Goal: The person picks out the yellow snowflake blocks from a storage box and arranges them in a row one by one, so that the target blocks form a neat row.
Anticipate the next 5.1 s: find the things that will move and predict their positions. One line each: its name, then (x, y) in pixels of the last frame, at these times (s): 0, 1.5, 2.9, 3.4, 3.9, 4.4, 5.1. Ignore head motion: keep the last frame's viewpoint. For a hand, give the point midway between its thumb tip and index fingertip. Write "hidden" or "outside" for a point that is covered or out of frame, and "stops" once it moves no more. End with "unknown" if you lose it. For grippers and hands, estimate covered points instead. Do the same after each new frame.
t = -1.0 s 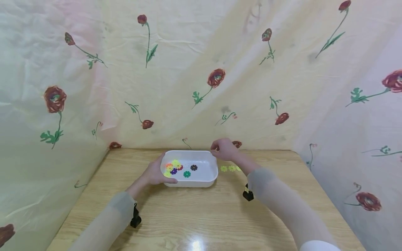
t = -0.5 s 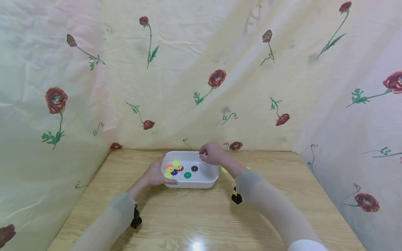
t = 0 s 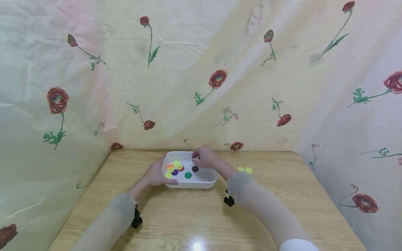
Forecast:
yellow snowflake block: (179, 167) (180, 166) (189, 161) (203, 153) (216, 148) (230, 148) (248, 152)
right hand: (199, 161) (186, 171) (193, 165) (207, 155) (221, 150) (235, 150) (253, 153)

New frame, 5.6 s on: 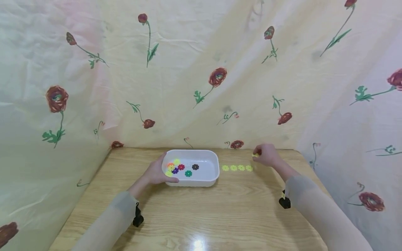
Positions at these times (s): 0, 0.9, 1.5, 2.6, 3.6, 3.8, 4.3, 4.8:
yellow snowflake block: (256, 155) (258, 165) (256, 167) stops
right hand: (261, 157) (264, 166) (263, 169) (251, 148) (214, 141) (207, 143) (193, 149) (181, 155)

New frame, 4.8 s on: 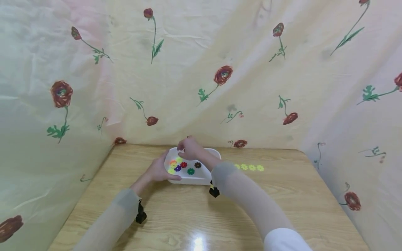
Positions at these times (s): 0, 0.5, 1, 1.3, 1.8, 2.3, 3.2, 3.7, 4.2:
yellow snowflake block: (173, 165) (173, 165) (173, 165) (173, 165) (174, 166) (179, 161) (211, 148) (229, 147) (244, 150)
right hand: (184, 152) (181, 160) (180, 165) (180, 166) (179, 168) (183, 163) (216, 151) (235, 149) (249, 152)

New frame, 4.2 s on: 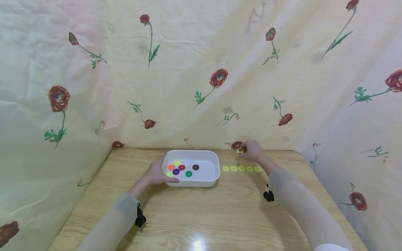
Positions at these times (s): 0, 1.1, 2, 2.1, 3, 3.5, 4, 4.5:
yellow snowflake block: (241, 151) (254, 156) (264, 163) (265, 164) (265, 168) stops
right hand: (246, 153) (259, 159) (269, 166) (270, 167) (271, 171) (271, 164) (258, 154) (243, 150)

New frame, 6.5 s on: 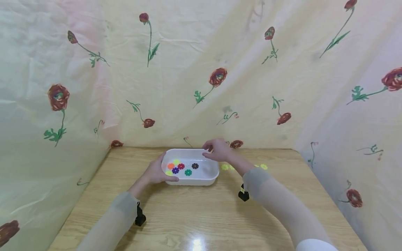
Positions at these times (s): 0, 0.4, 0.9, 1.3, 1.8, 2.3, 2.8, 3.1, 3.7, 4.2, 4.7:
yellow snowflake block: (169, 173) (169, 173) (169, 173) (169, 173) (169, 173) (169, 173) (169, 173) (169, 173) (169, 172) (169, 172) (179, 164)
right hand: (209, 152) (204, 154) (199, 156) (196, 157) (191, 160) (183, 166) (177, 169) (175, 171) (175, 175) (176, 173) (185, 167)

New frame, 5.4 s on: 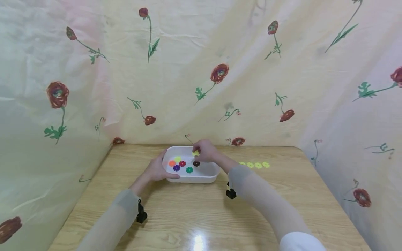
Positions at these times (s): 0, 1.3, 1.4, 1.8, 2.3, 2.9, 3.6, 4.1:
yellow snowflake block: (196, 153) (221, 147) (223, 147) (231, 147) (241, 150) (251, 154) (260, 157) (270, 160)
right hand: (200, 156) (226, 149) (229, 149) (237, 149) (246, 152) (256, 155) (266, 159) (274, 162)

